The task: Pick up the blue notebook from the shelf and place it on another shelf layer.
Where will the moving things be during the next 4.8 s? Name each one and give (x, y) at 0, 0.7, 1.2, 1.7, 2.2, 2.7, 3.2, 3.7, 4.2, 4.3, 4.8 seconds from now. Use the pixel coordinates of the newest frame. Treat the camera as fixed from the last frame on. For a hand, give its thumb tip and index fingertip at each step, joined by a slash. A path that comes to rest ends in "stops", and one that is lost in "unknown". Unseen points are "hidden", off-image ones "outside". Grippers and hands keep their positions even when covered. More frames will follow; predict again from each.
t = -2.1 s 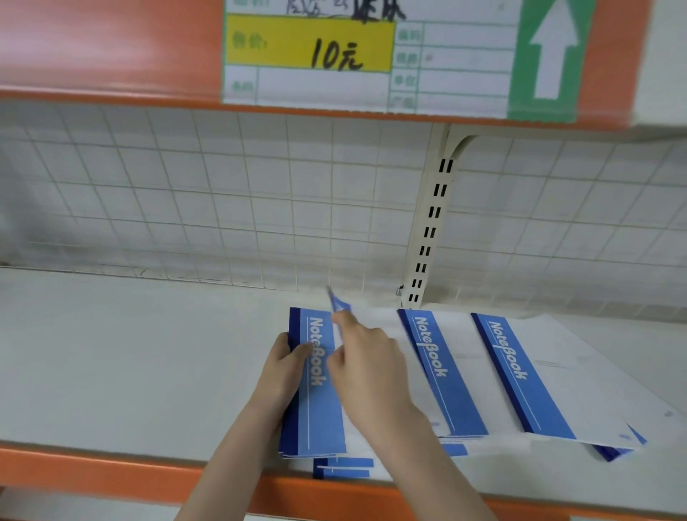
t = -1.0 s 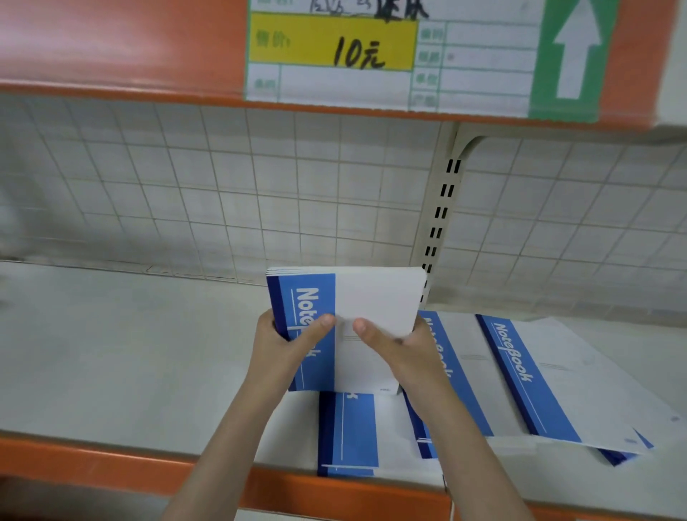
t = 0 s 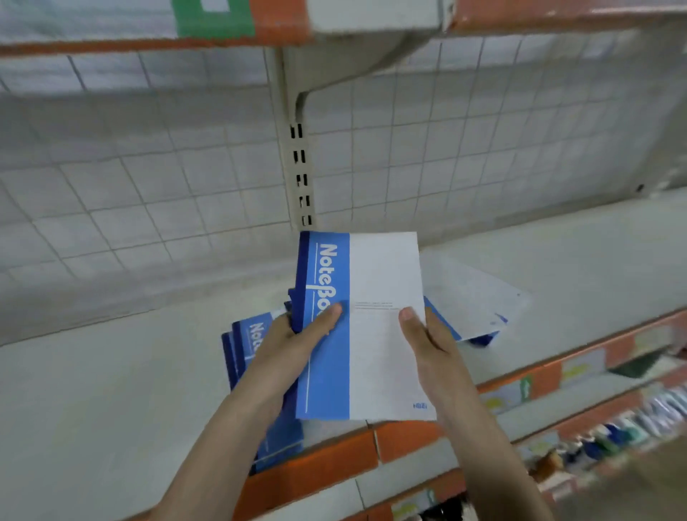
stack of blue and white notebooks: (361, 324) outside outside outside outside outside outside outside outside outside outside
left hand: (336, 302)/(333, 304) outside outside outside outside outside outside outside outside outside outside
right hand: (401, 307)/(390, 293) outside outside outside outside outside outside outside outside outside outside

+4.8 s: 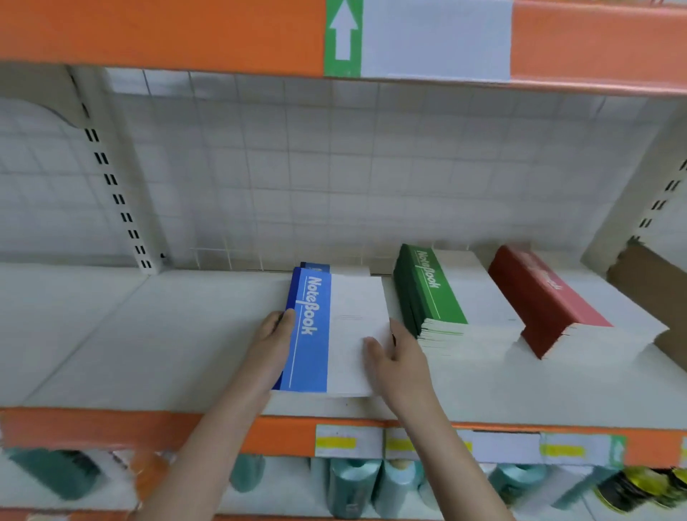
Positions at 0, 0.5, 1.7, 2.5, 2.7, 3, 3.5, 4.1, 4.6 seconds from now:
stack of blue and white notebooks: (336, 331) (337, 296) (330, 294) (332, 297) (332, 296) (331, 297) (328, 298) hidden hidden
left hand: (290, 308)/(303, 323) (289, 289)/(287, 304) (288, 295)/(308, 292) (290, 291)/(302, 287) (295, 289)/(305, 287) (288, 294)/(291, 288) (151, 337)/(144, 319) outside unknown
right hand: (368, 336)/(366, 329) (365, 303)/(369, 302) (354, 304)/(362, 307) (353, 305)/(365, 304) (352, 305)/(367, 301) (358, 298)/(371, 275) (226, 323)/(212, 312) outside outside

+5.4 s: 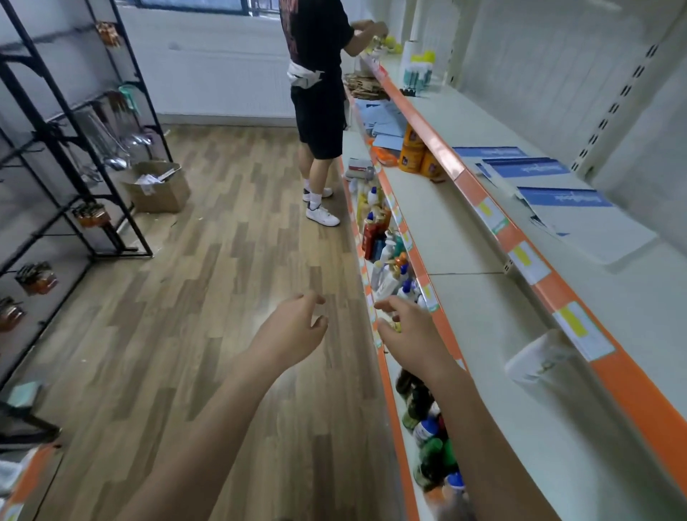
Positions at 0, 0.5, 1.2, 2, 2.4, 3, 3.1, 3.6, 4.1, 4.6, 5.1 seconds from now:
left hand: (324, 310)/(322, 293) (310, 227)/(310, 221) (339, 157)/(343, 156) (465, 131)/(476, 132) (492, 140)/(505, 143) (507, 151)/(518, 156) (508, 151)/(521, 155) (509, 155)/(526, 158) (525, 155)/(516, 166) (521, 161)/(512, 169) (521, 156)/(507, 148)
right hand: (377, 314)/(372, 299) (340, 232)/(338, 225) (364, 162)/(364, 159) (477, 130)/(482, 128) (504, 142)/(513, 139) (520, 162)/(544, 155) (527, 161)/(554, 142) (516, 157)/(530, 155) (525, 151)/(537, 151) (528, 145)/(559, 121) (507, 147)/(541, 135)

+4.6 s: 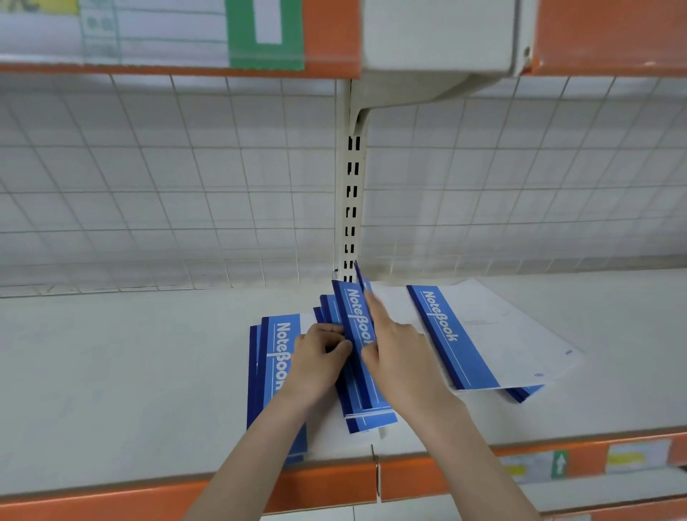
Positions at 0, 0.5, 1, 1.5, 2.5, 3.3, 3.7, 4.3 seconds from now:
stack of blue and white notebooks: (386, 342) (382, 344) (373, 349) (381, 350) (382, 348) (374, 334) (365, 340) (348, 305)
left hand: (345, 339)/(350, 357) (349, 338)/(335, 354) (337, 331)/(339, 338) (337, 330)/(333, 353) (346, 351)/(334, 330) (337, 330)/(336, 329) (352, 325)/(350, 334) (338, 279)/(327, 267)
right hand: (368, 329)/(364, 273) (340, 356)/(347, 298) (434, 358)/(442, 317) (363, 333)/(361, 289) (348, 347)/(350, 316) (362, 328)/(359, 301) (306, 355)/(337, 320) (378, 269)/(375, 268)

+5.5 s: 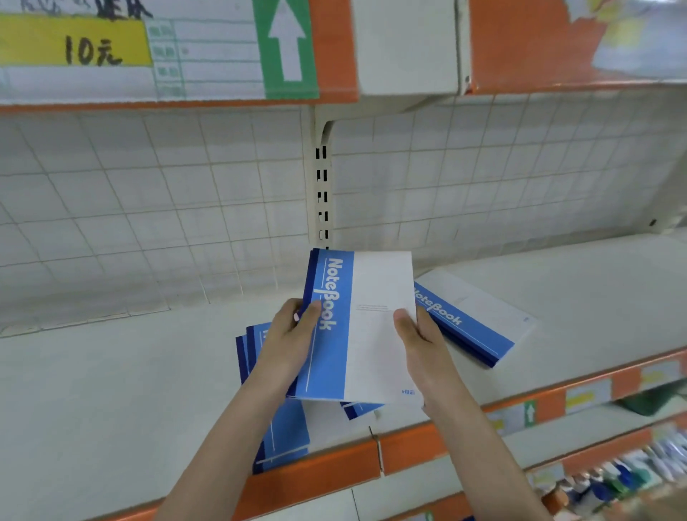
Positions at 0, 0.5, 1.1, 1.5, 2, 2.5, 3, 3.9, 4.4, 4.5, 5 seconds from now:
stack of blue and white notebooks: (356, 325) (545, 393) outside outside outside outside outside outside outside outside outside
left hand: (317, 296)/(321, 312) (500, 341)/(507, 358) outside outside outside outside outside outside outside outside outside
right hand: (395, 312)/(381, 306) (641, 400)/(602, 401) outside outside outside outside outside outside outside outside outside

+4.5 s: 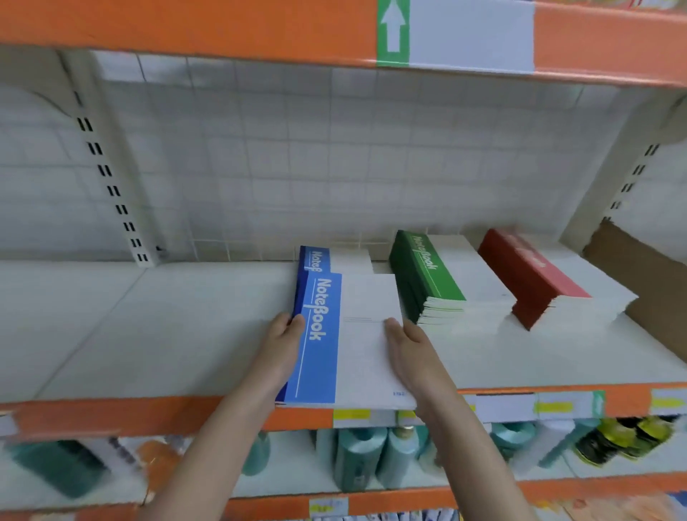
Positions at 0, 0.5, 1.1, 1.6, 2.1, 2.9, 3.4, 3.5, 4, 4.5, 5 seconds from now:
stack of blue and white notebooks: (345, 338) (340, 298) (332, 290) (332, 285) (334, 283) (334, 282) (334, 282) (334, 282) hidden hidden hidden
left hand: (299, 311)/(310, 325) (301, 274)/(305, 294) (294, 275)/(293, 285) (308, 265)/(296, 285) (320, 329)/(310, 300) (315, 307)/(284, 285) (9, 416)/outside outside unknown
right hand: (391, 317)/(376, 327) (377, 297)/(368, 283) (362, 287)/(365, 289) (334, 285)/(376, 263) (343, 330)/(371, 290) (310, 310)/(339, 261) (109, 380)/(99, 361) (22, 439)/(8, 421) outside unknown

